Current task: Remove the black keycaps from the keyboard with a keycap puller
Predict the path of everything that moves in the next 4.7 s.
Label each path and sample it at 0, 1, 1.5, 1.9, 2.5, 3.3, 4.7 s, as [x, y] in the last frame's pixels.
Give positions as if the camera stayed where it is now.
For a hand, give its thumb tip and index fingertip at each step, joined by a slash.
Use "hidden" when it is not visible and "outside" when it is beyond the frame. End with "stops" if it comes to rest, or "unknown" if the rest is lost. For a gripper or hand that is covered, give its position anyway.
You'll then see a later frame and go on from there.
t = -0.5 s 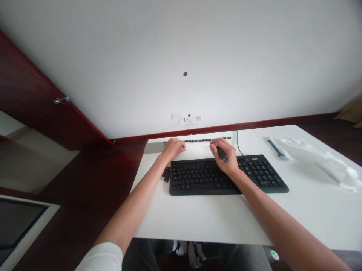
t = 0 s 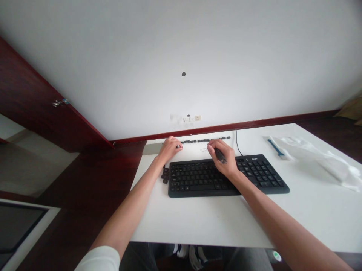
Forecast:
black-handled keycap puller: [219, 154] [207, 164] [204, 164] [202, 164] [199, 169] [192, 153] [192, 188]
left hand: [182, 148]/[182, 149] [189, 169]/[187, 160] [184, 165]/[185, 166] [182, 164]/[180, 164] [186, 175]/[185, 169] [185, 176]/[185, 170] [181, 168]/[187, 168]
right hand: [209, 147]/[211, 153] [195, 158]/[196, 163] [196, 157]/[189, 163] [188, 164]/[188, 164] [189, 166]/[186, 165] [187, 163]/[185, 163] [184, 178]/[186, 177]

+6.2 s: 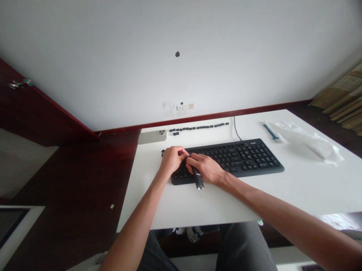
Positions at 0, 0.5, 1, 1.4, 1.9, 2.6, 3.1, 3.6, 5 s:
black-handled keycap puller: [197, 177] [197, 180] [198, 176] [208, 162] [210, 158] [208, 165] [208, 163] [208, 162] [210, 155]
black keycap: hidden [186, 156] [179, 147] [180, 148] [184, 149] [191, 153] [193, 152] [192, 153] [183, 139]
left hand: [187, 154]/[188, 157] [189, 155]/[188, 158] [186, 147]/[184, 150] [180, 142]/[181, 146] [186, 149]/[182, 146] [192, 153]/[190, 153] [194, 155]/[195, 155] [193, 156]/[194, 156] [183, 140]/[184, 140]
right hand: [194, 168]/[190, 170] [191, 168]/[191, 172] [189, 165]/[190, 167] [197, 153]/[198, 157] [198, 151]/[199, 154] [194, 158]/[192, 152] [196, 154]/[194, 151] [196, 154]/[192, 154] [200, 148]/[198, 152]

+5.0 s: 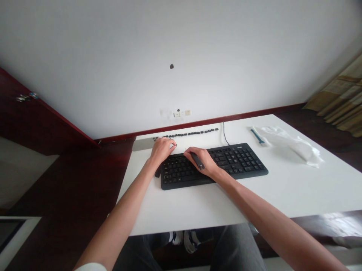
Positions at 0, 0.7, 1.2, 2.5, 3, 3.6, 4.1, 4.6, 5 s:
black-handled keycap puller: [196, 160] [196, 160] [196, 160] [183, 154] [182, 168] [190, 182] stops
left hand: [174, 146]/[175, 147] [173, 141]/[174, 141] [172, 143]/[172, 142] [175, 164]/[179, 162] [172, 164]/[178, 163] [172, 163]/[181, 160] [182, 160]/[181, 162] stops
right hand: [187, 154]/[185, 157] [186, 155]/[186, 158] [186, 154]/[186, 158] [186, 155]/[180, 159] [187, 162]/[180, 166] [179, 173]/[182, 172] stops

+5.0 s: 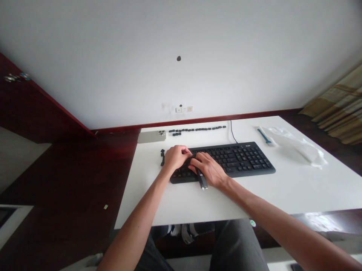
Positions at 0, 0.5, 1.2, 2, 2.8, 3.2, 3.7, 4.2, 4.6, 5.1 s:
black-handled keycap puller: [201, 178] [202, 178] [201, 184] [213, 166] [213, 166] [212, 166] [213, 165] [212, 166] [212, 165] [212, 159]
black keycap: hidden hidden hidden [187, 165] [188, 165] [188, 164] [186, 141] [183, 134] stops
left hand: [190, 154]/[190, 156] [190, 154]/[190, 156] [191, 154]/[191, 156] [188, 169]/[189, 168] [189, 168]/[188, 166] [187, 167]/[190, 163] [185, 142]/[187, 143] [183, 135]/[184, 136] [183, 136]/[185, 134] [193, 156]/[193, 153]
right hand: [191, 166]/[194, 168] [191, 166]/[193, 168] [190, 170]/[193, 172] [204, 154]/[203, 158] [203, 155]/[202, 158] [203, 155]/[202, 159] [203, 154]/[203, 158] [202, 154]/[202, 158] [202, 154]/[201, 157] [204, 151]/[202, 150]

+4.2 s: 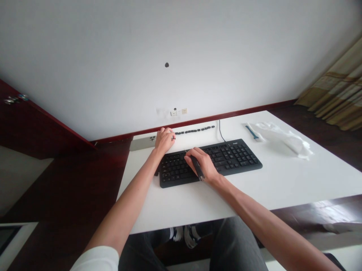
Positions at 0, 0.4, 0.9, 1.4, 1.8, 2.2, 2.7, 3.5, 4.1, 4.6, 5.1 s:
black-handled keycap puller: [197, 167] [197, 167] [197, 161] [195, 145] [193, 150] [192, 152] [191, 156] [194, 172] [194, 178] stops
left hand: [172, 139]/[174, 140] [172, 140]/[174, 138] [180, 159]/[181, 156] [188, 167]/[182, 158] [189, 171]/[182, 159] [188, 171]/[182, 159] [186, 168]/[179, 159] [178, 161]/[180, 162] [183, 157]/[184, 158] stops
right hand: [187, 157]/[187, 160] [187, 157]/[187, 160] [189, 154]/[188, 152] [186, 144]/[185, 141] [184, 150]/[183, 149] [184, 151]/[182, 150] [184, 155]/[180, 156] [185, 166]/[183, 164] [186, 168]/[186, 171] stops

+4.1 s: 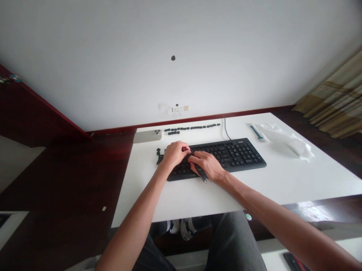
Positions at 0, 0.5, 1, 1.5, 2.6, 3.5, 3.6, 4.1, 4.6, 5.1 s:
black-handled keycap puller: [201, 172] [201, 172] [201, 173] [202, 173] [206, 166] [220, 152] [220, 152] [219, 152] stops
black keycap: hidden hidden hidden hidden [186, 150] [185, 146] [182, 141] [183, 140] [183, 141] [182, 133]
left hand: [190, 152]/[190, 153] [189, 152]/[190, 153] [189, 151]/[190, 153] [189, 151]/[190, 154] [186, 150]/[187, 152] [184, 148]/[186, 146] [181, 143]/[183, 141] [182, 143]/[183, 141] [179, 142]/[184, 139] [177, 134]/[182, 132]
right hand: [193, 163]/[192, 166] [194, 164]/[193, 167] [194, 163]/[193, 167] [194, 163]/[193, 167] [197, 157]/[194, 159] [208, 141]/[204, 141] stops

